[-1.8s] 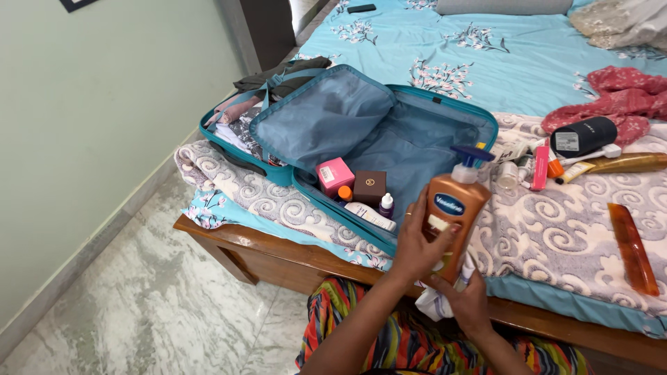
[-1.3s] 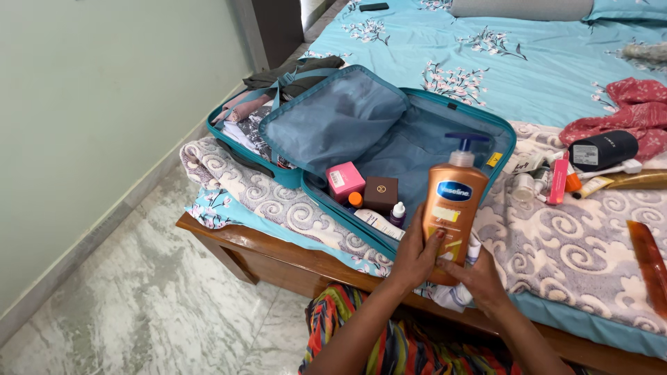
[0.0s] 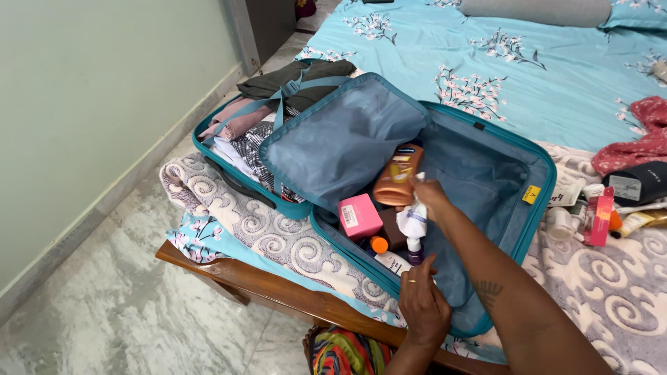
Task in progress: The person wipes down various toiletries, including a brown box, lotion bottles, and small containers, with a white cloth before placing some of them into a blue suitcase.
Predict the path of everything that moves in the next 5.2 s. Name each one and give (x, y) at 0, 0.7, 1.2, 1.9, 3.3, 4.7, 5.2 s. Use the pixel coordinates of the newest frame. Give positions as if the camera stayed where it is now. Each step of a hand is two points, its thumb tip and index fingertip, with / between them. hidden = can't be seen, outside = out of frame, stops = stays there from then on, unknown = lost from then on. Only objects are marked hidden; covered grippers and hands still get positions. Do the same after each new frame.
white cloth with purple stripe: (414, 216) (408, 225) (538, 254) (594, 280) (546, 350) outside outside
slim pink carton with hang tab: (601, 217) (601, 217) (601, 217) (601, 217) (510, 298) (523, 351) (542, 364)
purple dropper bottle: (415, 252) (429, 269) (421, 267) (421, 260) stops
left hand: (427, 282)/(432, 257) (431, 289)/(438, 260) (436, 286)/(447, 272) (515, 308)/(519, 301) (521, 319)/(514, 306) outside/(544, 363) outside
right hand: (409, 174)/(404, 185) (405, 206)/(398, 189) (539, 248)/(543, 222) (592, 288)/(607, 269) (560, 336)/(571, 323) outside/(545, 369) outside/(544, 359)

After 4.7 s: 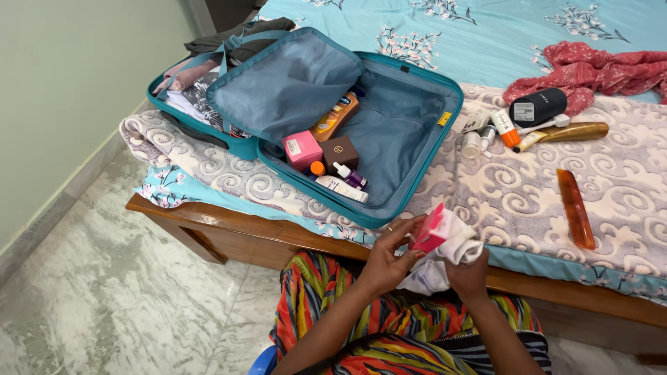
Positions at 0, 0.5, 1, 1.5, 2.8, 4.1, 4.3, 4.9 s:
white cloth with purple stripe: (450, 246) (445, 265) (452, 265) (450, 237) (442, 231) (429, 253) (408, 255) (431, 264)
slim pink carton with hang tab: (429, 231) (443, 237) (434, 249) (422, 227) (441, 261) (404, 228) (395, 214) (402, 236)
left hand: (428, 254)/(425, 216) (443, 261)/(433, 229) (442, 247)/(434, 220) (429, 236)/(418, 215) (430, 263)/(435, 254) (410, 233)/(400, 202) (392, 225)/(402, 220) (385, 224)/(404, 221)
right hand: (440, 248)/(443, 238) (447, 257)/(445, 234) (444, 255)/(438, 237) (424, 257)/(435, 233) (423, 257)/(439, 237) (409, 264)/(427, 224) (400, 281)/(407, 246) (439, 262)/(437, 231)

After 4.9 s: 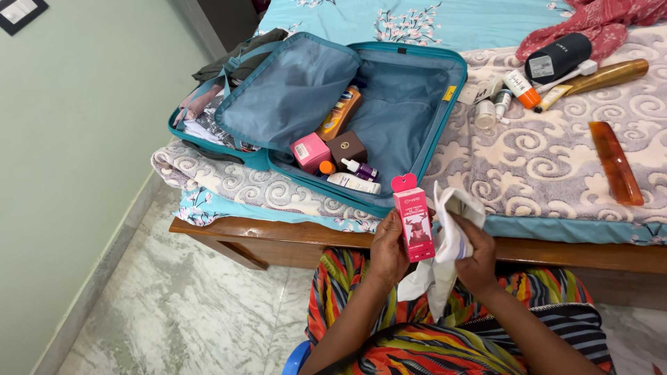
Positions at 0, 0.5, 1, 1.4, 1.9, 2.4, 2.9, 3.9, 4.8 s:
white cloth with purple stripe: (448, 245) (447, 246) (437, 243) (435, 276) (447, 230) (432, 198) (413, 187) (384, 144) (576, 173)
slim pink carton with hang tab: (415, 221) (412, 218) (407, 216) (431, 220) (449, 178) (389, 141) (386, 147) hidden (370, 150)
amber comb: (616, 162) (616, 162) (616, 162) (616, 162) (616, 162) (616, 162) (616, 162) (616, 162) (589, 132)
left hand: (394, 212)/(414, 206) (390, 209)/(414, 205) (390, 211)/(408, 204) (414, 216)/(428, 202) (416, 198)/(416, 182) (410, 210)/(416, 201) (408, 214)/(410, 202) (405, 218)/(408, 211) (410, 217)/(415, 208)
right hand: (456, 241)/(450, 210) (459, 240)/(449, 223) (423, 246)/(423, 227) (433, 242)/(430, 233) (448, 206)/(447, 207) (400, 147)/(412, 147) (393, 142)/(406, 140) (390, 160)/(386, 145) (584, 180)/(605, 174)

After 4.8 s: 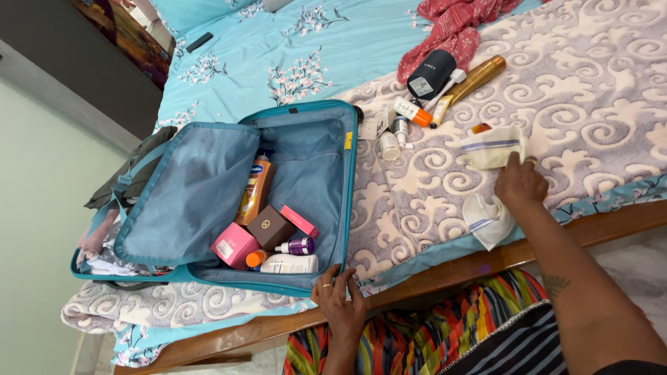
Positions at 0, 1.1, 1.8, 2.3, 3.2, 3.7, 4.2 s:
white cloth with purple stripe: (491, 167) (416, 234) (369, 256) (366, 259) (373, 227) (409, 231) (368, 274)
amber comb: (484, 129) (377, 263) (382, 269) (378, 270) (382, 263) (370, 248) (378, 257)
left hand: (352, 280)/(353, 270) (380, 275)/(382, 262) (384, 282)/(385, 270) (372, 274)/(378, 266) (383, 284)/(383, 267) (374, 280)/(368, 263) (380, 285)/(375, 272)
right hand: (500, 172)/(514, 159) (412, 243)/(412, 239) (411, 260)/(377, 243) (395, 268)/(370, 241) (390, 235)/(367, 212) (424, 225)/(411, 205) (396, 261)/(369, 255)

